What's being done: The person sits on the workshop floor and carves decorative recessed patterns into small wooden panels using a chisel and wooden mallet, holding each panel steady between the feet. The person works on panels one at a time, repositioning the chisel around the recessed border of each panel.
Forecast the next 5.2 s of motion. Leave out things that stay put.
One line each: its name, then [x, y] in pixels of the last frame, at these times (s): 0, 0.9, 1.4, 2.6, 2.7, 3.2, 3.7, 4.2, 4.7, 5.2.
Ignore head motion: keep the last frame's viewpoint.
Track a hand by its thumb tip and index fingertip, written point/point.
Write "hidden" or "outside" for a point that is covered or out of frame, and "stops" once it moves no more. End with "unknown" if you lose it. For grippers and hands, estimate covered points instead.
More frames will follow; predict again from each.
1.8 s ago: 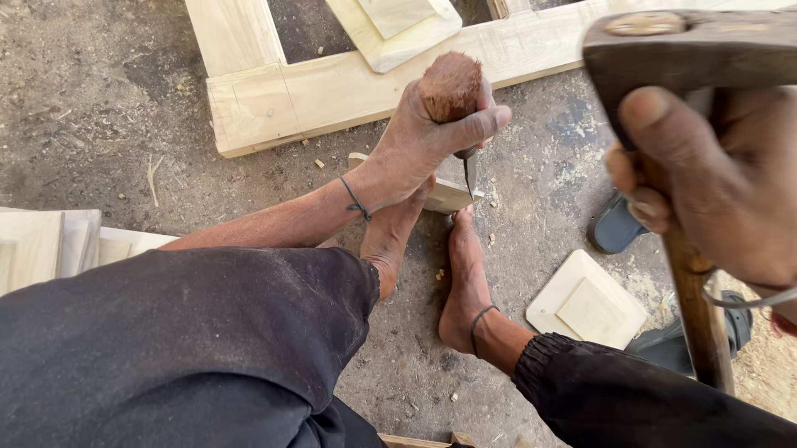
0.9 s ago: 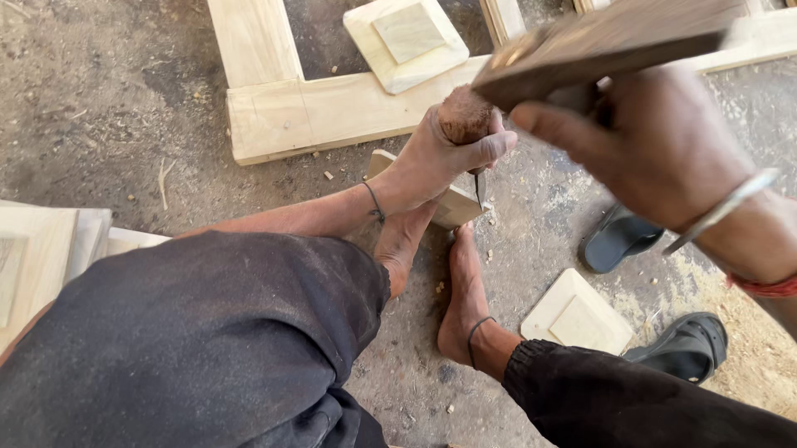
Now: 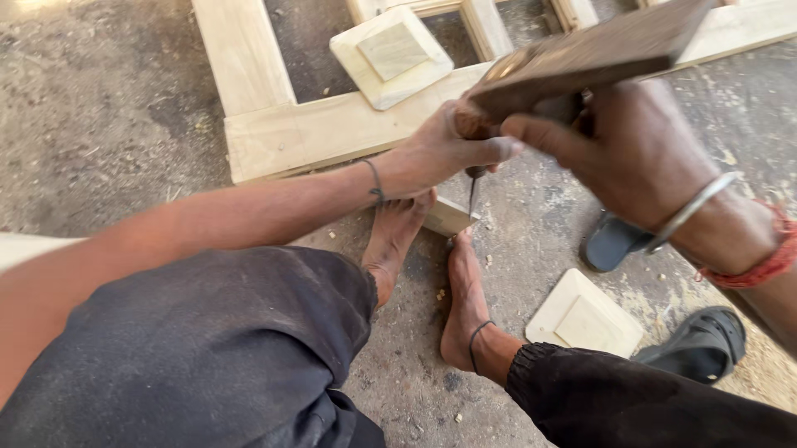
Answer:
wooden-handled chisel: [474, 152] [487, 152] [494, 155] [513, 152] [516, 153] [541, 159] [542, 173] [551, 169] [560, 171] [562, 167]
long-handled adze hammer: [616, 118] [640, 106] [708, 210] [726, 220] [715, 204] [715, 202] [728, 245] [722, 258] [707, 241] [717, 241]
left hand: [516, 155]/[504, 157] [522, 157]/[504, 163] [539, 154]/[516, 161] [555, 154]/[538, 154] [560, 156]/[538, 158] [580, 166]/[566, 168] [579, 184]/[571, 169] [584, 179]/[573, 177] [581, 196]/[576, 186] [592, 185]/[579, 176]
right hand: [529, 131]/[542, 101] [554, 120]/[573, 94] [606, 90]/[633, 112] [605, 115]/[624, 112] [603, 110]/[622, 107] [633, 126]/[646, 135] [703, 132]/[689, 143] [707, 161]/[704, 183] [675, 159]/[679, 205] [701, 156]/[700, 209]

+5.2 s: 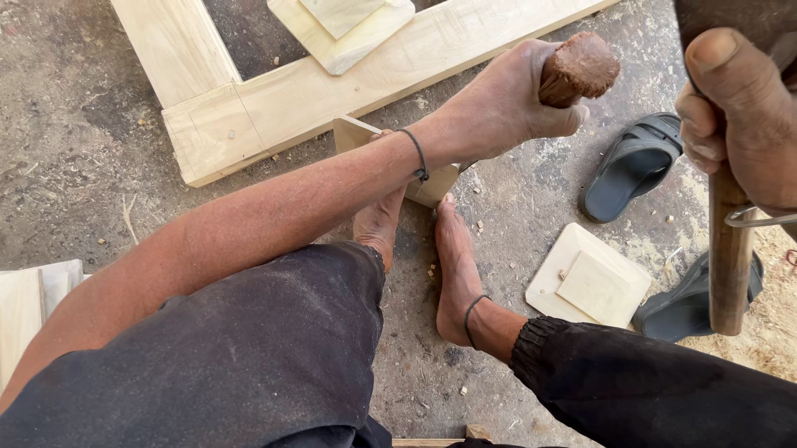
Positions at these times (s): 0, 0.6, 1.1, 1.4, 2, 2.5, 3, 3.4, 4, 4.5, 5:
wooden-handled chisel: [545, 97] [536, 100] [526, 133] [504, 89] [482, 38] outside outside outside [629, 23] [568, 56] [433, 158]
long-handled adze hammer: [731, 168] [726, 167] [693, 158] [668, 192] [628, 161] [609, 167] stops
square wooden panel with rounded corners: [408, 171] [408, 171] [408, 171] [408, 171] [408, 171] [408, 171] [377, 155] [364, 161] [461, 32] [425, 55] [348, 144]
left hand: [582, 115]/[567, 106] [577, 115]/[558, 113] [552, 157]/[554, 135] [552, 91]/[538, 81] [552, 26]/[517, 28] outside [433, 141]/[437, 118] [414, 143]/[416, 143] [472, 65]/[505, 61] [381, 134]/[447, 71] [338, 115]/[335, 98]
right hand: [718, 64]/[712, 130] [668, 58]/[683, 124] [617, 110]/[624, 98] [590, 140]/[608, 166] [646, 157]/[642, 148] outside [592, 17]/[591, 24] outside [575, 19]/[582, 39] [520, 77]/[519, 76] [413, 170]/[420, 165]

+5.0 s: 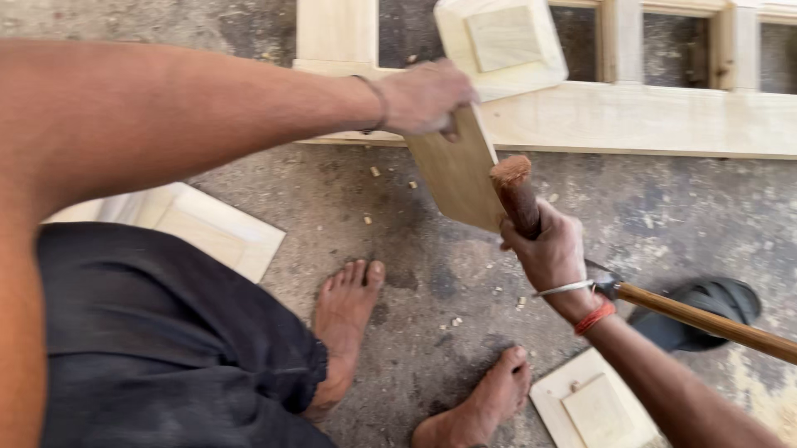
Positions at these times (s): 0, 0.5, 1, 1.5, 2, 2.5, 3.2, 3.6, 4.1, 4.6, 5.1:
wooden-handled chisel: [526, 218] [514, 257] [595, 192] [581, 206] [587, 197] [553, 211] [541, 213] [547, 210] [596, 211] [664, 213] [558, 205]
square wooden panel with rounded corners: [456, 168] [453, 204] [425, 201] [445, 217] [445, 216] [450, 223] [456, 229] [458, 230] [452, 221] stops
left hand: [456, 136]/[460, 118] [461, 166]/[475, 165] [401, 171]/[403, 159] [444, 190]/[429, 179] [434, 195]/[433, 180] [437, 204]/[443, 185] [435, 204]/[432, 193] [443, 205]/[433, 189] [435, 197]/[425, 184] [439, 195]/[425, 184] [435, 198]/[426, 191]
right hand: [502, 220]/[509, 218] [487, 259]/[497, 260] [589, 175]/[569, 180] [596, 142]/[587, 145] [613, 160]/[584, 172] [604, 188]/[562, 200] [530, 140]/[528, 181] [547, 175]/[545, 197] [594, 149]/[578, 191] [691, 150]/[669, 208] [566, 168]/[562, 186]

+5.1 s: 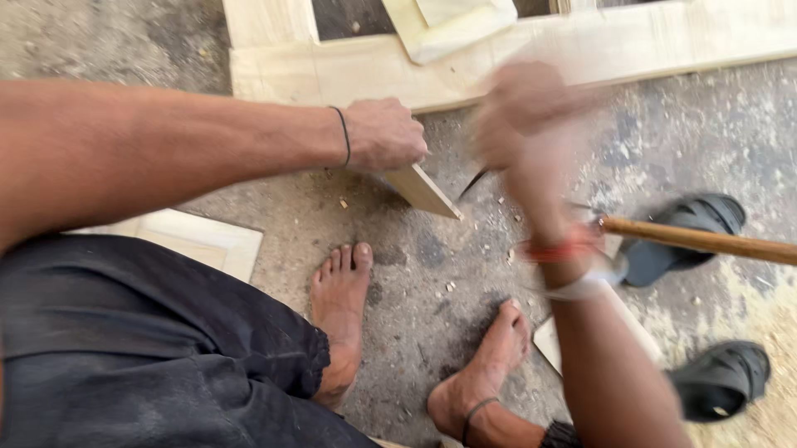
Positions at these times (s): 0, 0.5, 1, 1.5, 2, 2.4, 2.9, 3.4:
wooden-handled chisel: [511, 143] [492, 150] [498, 157] [492, 172] [478, 174] [559, 120] [685, 79] [551, 54]
square wooden panel with rounded corners: [415, 182] [417, 186] [414, 184] [410, 176] [406, 174] [398, 166] [374, 133] [363, 156]
left hand: [400, 167]/[390, 161] [400, 165]/[391, 156] [404, 165]/[395, 158] [401, 151]/[389, 150] [395, 153]/[389, 151] [382, 160]/[385, 150] [375, 102]/[368, 96] [478, 122]/[476, 110]
right hand: [511, 105]/[511, 124] [496, 78]/[498, 113] [485, 98]/[493, 108] [482, 118]/[484, 142] [459, 116]/[469, 135] [556, 12]/[562, 73] outside/[696, 10] outside

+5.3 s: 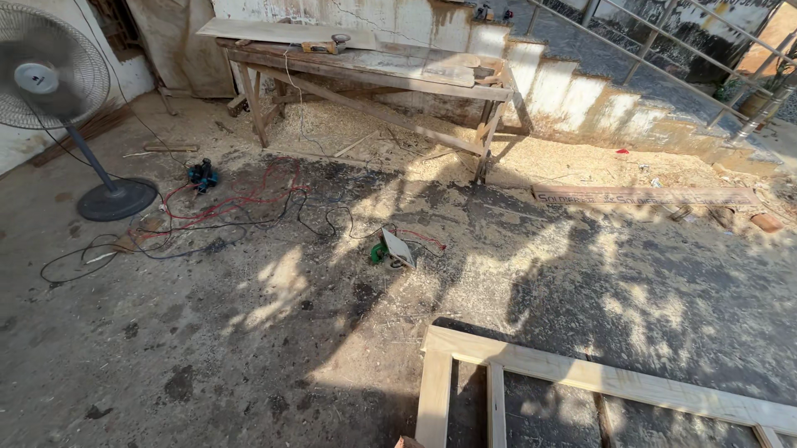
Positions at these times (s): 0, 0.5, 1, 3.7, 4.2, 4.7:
wooden-handled chisel: hidden [384, 308] [425, 219] hidden [443, 78] [478, 120]

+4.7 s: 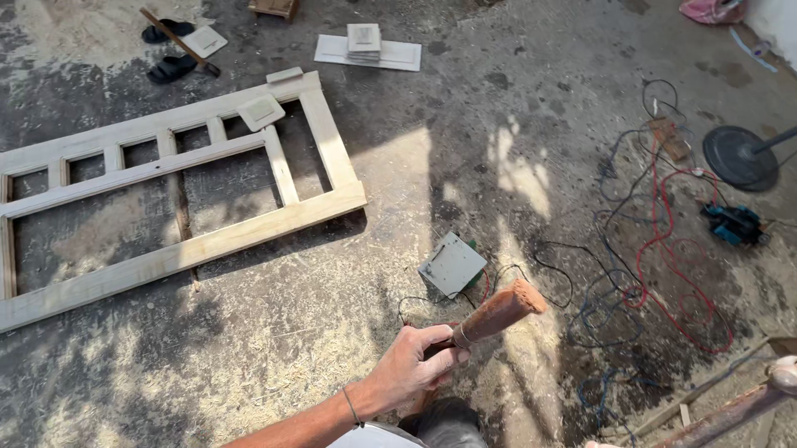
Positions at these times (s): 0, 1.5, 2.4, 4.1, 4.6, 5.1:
wooden-handled chisel: [471, 331] outside outside [262, 90] hidden hidden
small hammer with slim handle: [735, 411] outside outside hidden hidden hidden
left hand: [464, 354]/[458, 365] outside outside [262, 88]/[262, 91] [293, 86]/[300, 96] [245, 82]/[247, 87]
right hand: [574, 395]/[573, 405] outside outside [207, 25]/[204, 23] unknown

